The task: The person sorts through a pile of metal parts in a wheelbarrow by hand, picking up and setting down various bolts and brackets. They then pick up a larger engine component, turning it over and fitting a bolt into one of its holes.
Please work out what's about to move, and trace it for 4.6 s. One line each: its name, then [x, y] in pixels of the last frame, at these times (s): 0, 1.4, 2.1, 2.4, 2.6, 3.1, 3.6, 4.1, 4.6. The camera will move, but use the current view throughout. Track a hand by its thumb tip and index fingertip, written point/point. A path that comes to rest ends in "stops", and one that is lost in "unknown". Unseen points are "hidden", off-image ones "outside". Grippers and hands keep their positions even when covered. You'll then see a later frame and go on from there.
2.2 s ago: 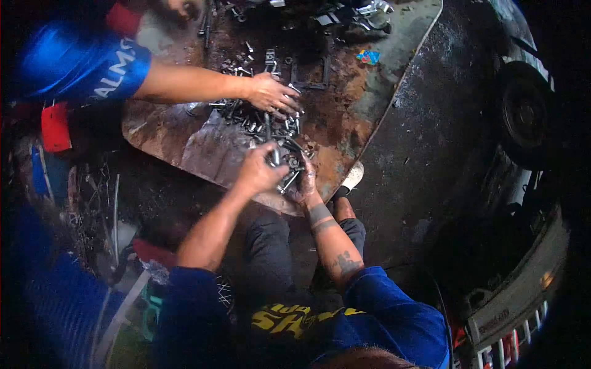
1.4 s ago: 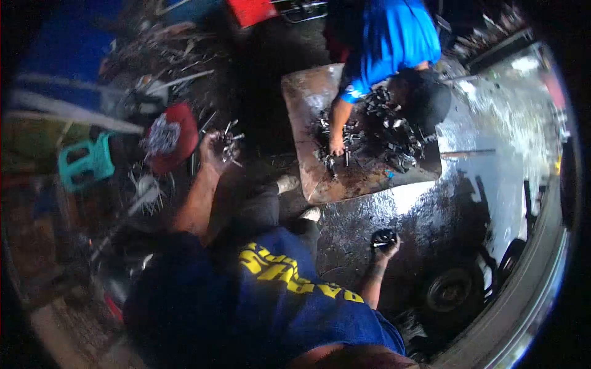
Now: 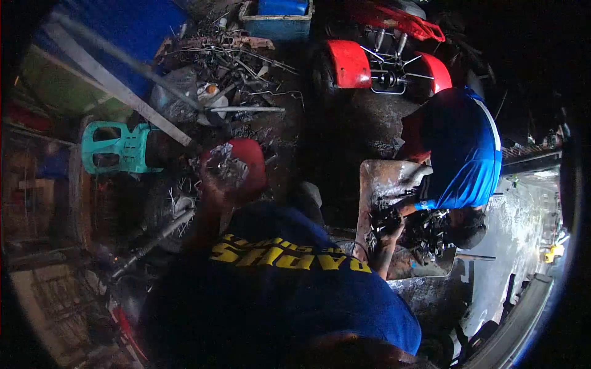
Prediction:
handful of dark nuts and bolts: [388, 226] [342, 67] [295, 37] [273, 49] [267, 50] hidden hidden hidden hidden
left hand: [210, 154]/[224, 149] outside [274, 38]/[284, 44] [257, 40]/[267, 45] [249, 40]/[259, 45] [232, 8]/[242, 9] outside/[256, 4] outside/[260, 3] [255, 0]/[256, 7]
right hand: [399, 209]/[394, 211] [350, 59]/[344, 58] [293, 31]/[294, 34] [269, 50]/[278, 45] [264, 53]/[271, 45] [292, 34]/[292, 36] [334, 45]/[326, 44] [301, 31]/[300, 30] [346, 64]/[350, 65]

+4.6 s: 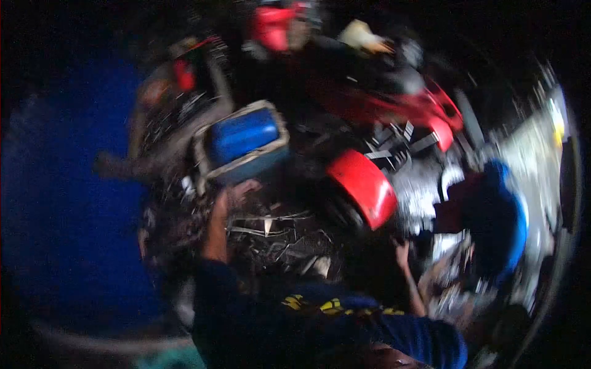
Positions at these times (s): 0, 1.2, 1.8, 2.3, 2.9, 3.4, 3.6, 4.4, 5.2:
left hand: [227, 181]/[233, 186] [406, 273]/[403, 271] [411, 299]/[408, 297] [419, 333]/[416, 329] [434, 314]/[439, 303] [435, 316]/[437, 309] [434, 317]/[434, 311] [447, 318]/[445, 313] [442, 283]/[441, 276]
right hand: [391, 235]/[393, 231] outside outside/[453, 367] [458, 360]/[456, 358] [449, 322]/[446, 321] [451, 318]/[449, 316] [449, 319]/[446, 317] [448, 315]/[445, 314] [443, 316]/[440, 315]

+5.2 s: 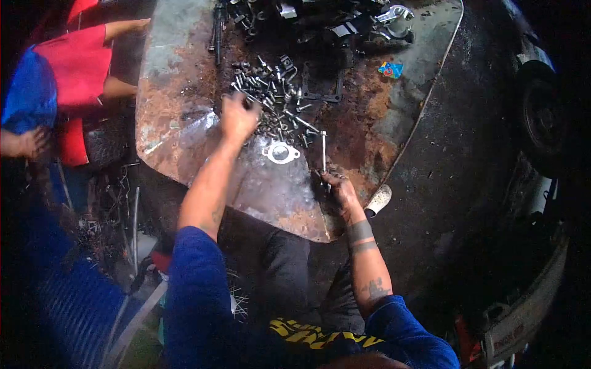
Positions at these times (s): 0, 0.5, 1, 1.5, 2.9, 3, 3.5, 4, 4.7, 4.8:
bunch of long bolts and metal parts: [326, 175] [318, 187] [326, 173] [331, 183] [310, 233] [318, 234] [339, 234] [341, 238] [344, 194] [341, 193]
square metal gasket frame: [322, 83] [322, 83] [322, 83] [322, 83] [322, 83] [318, 94] [164, 233] hidden hidden hidden
silver oval flange gasket: [281, 153] [281, 153] [281, 153] [281, 153] [281, 153] [281, 153] [281, 153] [281, 153] [278, 190] [266, 210]
small coil spring: hidden [235, 101] [207, 141] [176, 194] hidden hidden hidden hidden hidden hidden
left hand: [259, 101]/[245, 89] [244, 99]/[228, 81] [89, 225]/[93, 224] [183, 188]/[176, 180] [315, 108]/[311, 89] [320, 108]/[316, 97] [164, 255]/[164, 250] [207, 177]/[194, 163] [276, 213]/[270, 188] [256, 230]/[256, 211]
right hand: [324, 170]/[318, 170] [313, 187]/[310, 184] [317, 178]/[314, 170] [323, 182]/[323, 176] [306, 241]/[299, 233] [319, 238]/[312, 229] [342, 243]/[335, 222] [355, 220]/[340, 221] [355, 166]/[346, 173] [352, 163]/[345, 170]

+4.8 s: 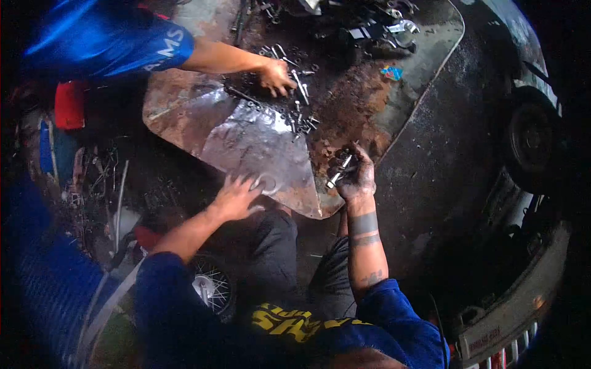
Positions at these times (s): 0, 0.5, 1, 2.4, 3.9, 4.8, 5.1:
bunch of long bolts and metal parts: [342, 169] [332, 158] [338, 165] [349, 159] [337, 159] [335, 158] [336, 164]
handful of small nuts and bolts: hidden hidden [259, 97] [259, 97] [266, 80] [304, 150] [305, 145]
left hand: [256, 200]/[258, 182] [120, 238]/[116, 231] [240, 95]/[241, 85] [332, 128]/[324, 117] [275, 78]/[269, 69] [307, 160]/[308, 143] [313, 158]/[313, 137]
right hand: [355, 142]/[349, 146] [346, 134]/[337, 134] [353, 146]/[338, 144] [370, 144]/[355, 141] [350, 141]/[335, 141] [345, 142]/[333, 138] [347, 148]/[335, 144]

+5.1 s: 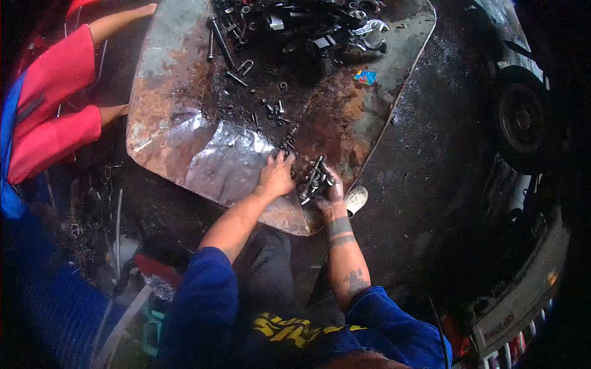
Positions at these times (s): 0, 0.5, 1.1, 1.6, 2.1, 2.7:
bunch of long bolts and metal parts: [316, 180] [321, 187] [326, 229] [482, 224] [540, 261] [465, 241]
handful of small nuts and bolts: [285, 162] [291, 175] [218, 231] [195, 342] [188, 354] [183, 350]
left hand: [293, 175]/[292, 154] [291, 181]/[292, 165] [196, 204]/[213, 205] [178, 339]/[183, 336] [177, 353]/[175, 351] [175, 345]/[173, 344]
right hand: [325, 162]/[312, 160] [333, 167]/[320, 165] [342, 207]/[323, 204] [499, 213]/[495, 209] [541, 234]/[541, 232] [466, 242]/[458, 251]

